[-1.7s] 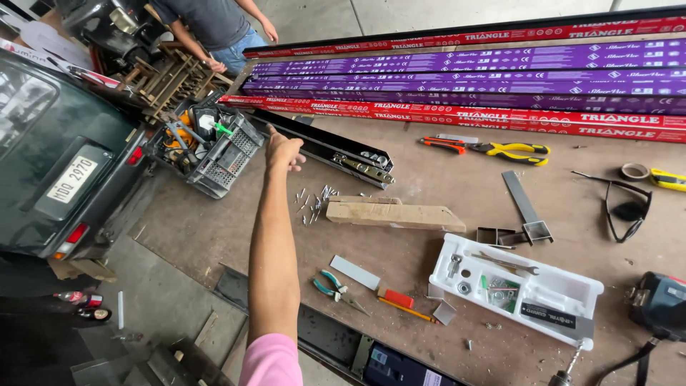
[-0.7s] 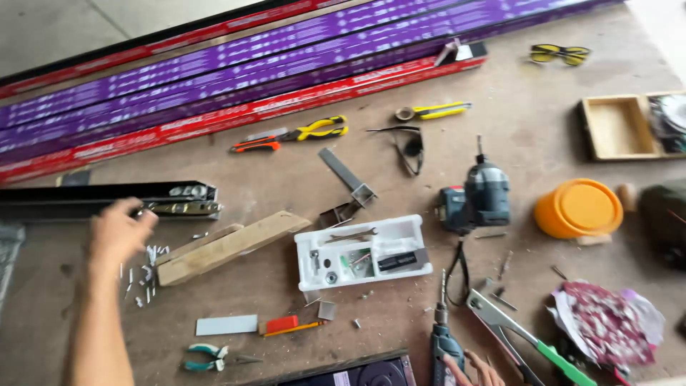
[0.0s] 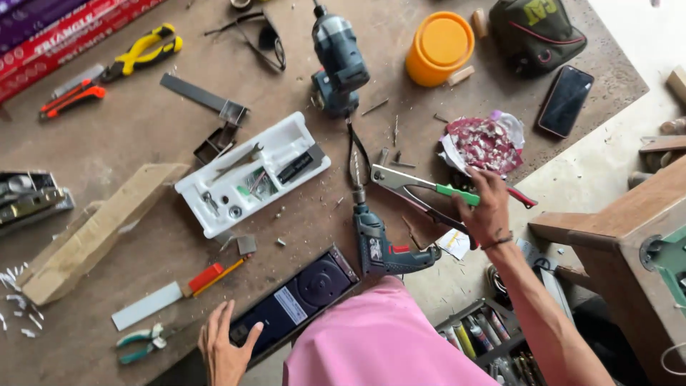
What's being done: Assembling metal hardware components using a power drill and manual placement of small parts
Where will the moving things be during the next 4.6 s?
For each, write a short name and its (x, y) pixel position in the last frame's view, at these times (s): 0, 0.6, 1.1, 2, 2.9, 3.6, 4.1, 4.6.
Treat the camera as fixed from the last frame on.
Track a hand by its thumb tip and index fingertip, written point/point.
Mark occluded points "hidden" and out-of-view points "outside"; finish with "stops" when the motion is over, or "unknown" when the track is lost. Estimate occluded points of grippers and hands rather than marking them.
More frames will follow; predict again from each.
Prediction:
dark teal corded power drill: (381, 244) (381, 244) (381, 244) (376, 244) outside outside outside outside
long dark metal channel with fitted door closer: (204, 359) (204, 359) (204, 359) outside outside outside outside outside
left hand: (258, 326)/(232, 303) (289, 341)/(243, 303) (239, 358)/(190, 345) (238, 356)/(192, 340) (204, 343)/(191, 345) outside outside outside
right hand: (456, 194)/(468, 167) (409, 215)/(412, 187) (404, 230)/(401, 204) (375, 295)/(369, 236) outside outside outside outside

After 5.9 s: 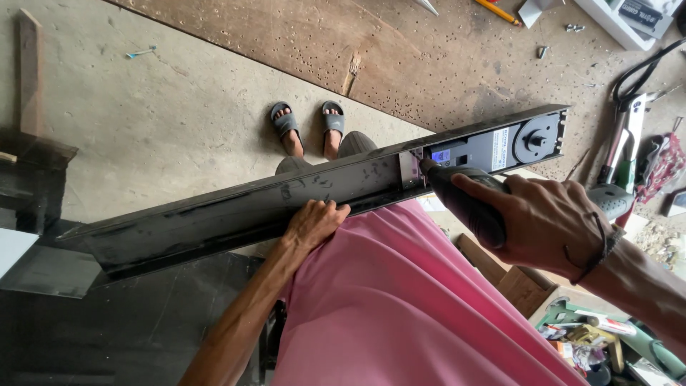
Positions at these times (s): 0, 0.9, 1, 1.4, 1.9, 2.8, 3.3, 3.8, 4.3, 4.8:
dark teal corded power drill: (472, 204) (581, 227) (606, 237) (582, 241) (557, 151) outside outside outside outside outside
long dark metal channel with fitted door closer: (332, 191) (324, 156) (311, 137) (315, 38) (434, 60) stops
left hand: (330, 212)/(335, 218) (315, 180)/(319, 186) (299, 152)/(315, 159) (301, 66)/(305, 59) (570, 119)/(564, 91) outside outside outside outside outside
right hand: (474, 221)/(458, 175) (577, 271)/(592, 193) (596, 278)/(617, 206) (557, 271)/(605, 229) outside outside outside outside outside outside

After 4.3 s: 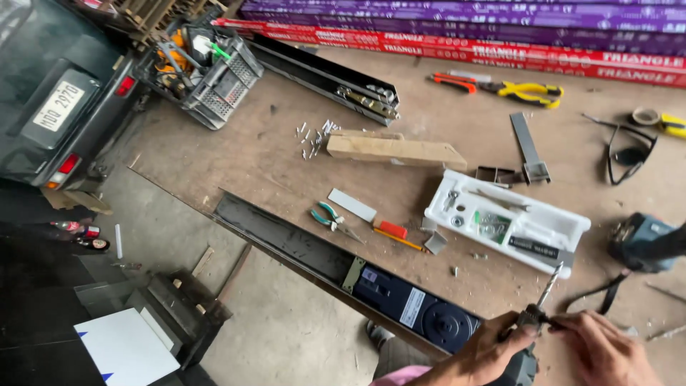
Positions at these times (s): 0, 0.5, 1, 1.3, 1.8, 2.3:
dark teal corded power drill: (522, 354) (510, 322) (507, 315) (487, 374) (468, 356) (451, 338)
small black chuck key: (551, 322) (535, 310) (531, 305) (529, 312) (643, 332) (628, 337)
left hand: (534, 328)/(536, 335) (519, 322)/(520, 325) (519, 309)/(514, 325) (507, 315)/(506, 332) (469, 289)/(476, 309) (435, 274)/(451, 279)
right hand: (561, 334)/(553, 323) (550, 306)/(537, 330) (518, 310)/(526, 311) (537, 311)/(535, 327) (621, 332)/(657, 347) (424, 369)/(465, 323)

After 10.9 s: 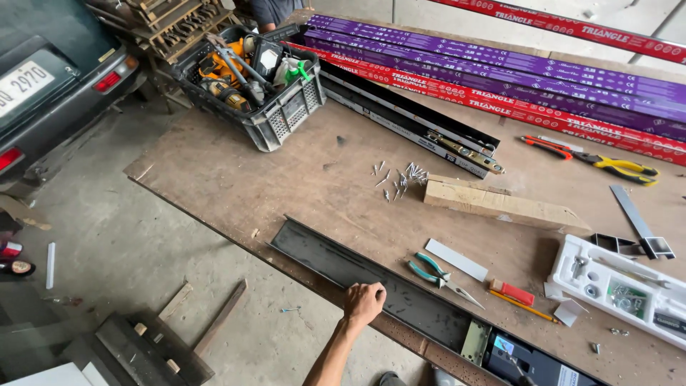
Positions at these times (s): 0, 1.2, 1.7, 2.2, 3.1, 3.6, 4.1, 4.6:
long dark metal channel with fitted door closer: (434, 316) (450, 326) (445, 324) (444, 350) outside outside outside outside
left hand: (382, 289)/(382, 296) (397, 333)/(388, 311) (403, 344)/(393, 318) (406, 347)/(391, 339) outside outside outside outside

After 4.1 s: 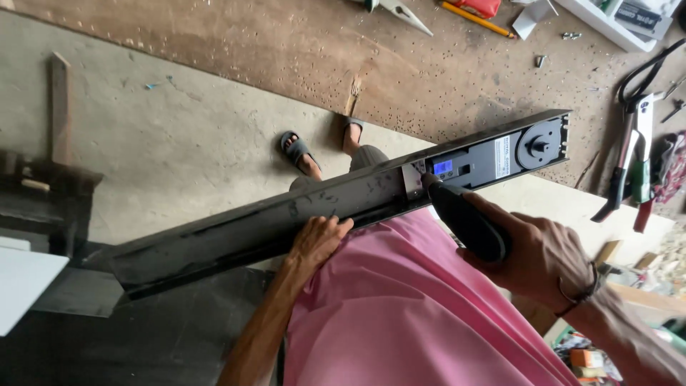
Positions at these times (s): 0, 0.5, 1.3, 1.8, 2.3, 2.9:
dark teal corded power drill: (469, 218) (469, 214) (475, 213) (473, 209) (453, 196) (461, 201)
left hand: (347, 234)/(342, 234) (341, 227)/(343, 232) (341, 226)/(341, 232) (342, 226)/(342, 232) (362, 236)/(341, 234) (356, 233)/(341, 235)
right hand: (470, 249)/(466, 190) (468, 239)/(445, 204) (486, 239)/(442, 201) (472, 231)/(445, 193) (461, 207)/(437, 174) (470, 229)/(457, 176)

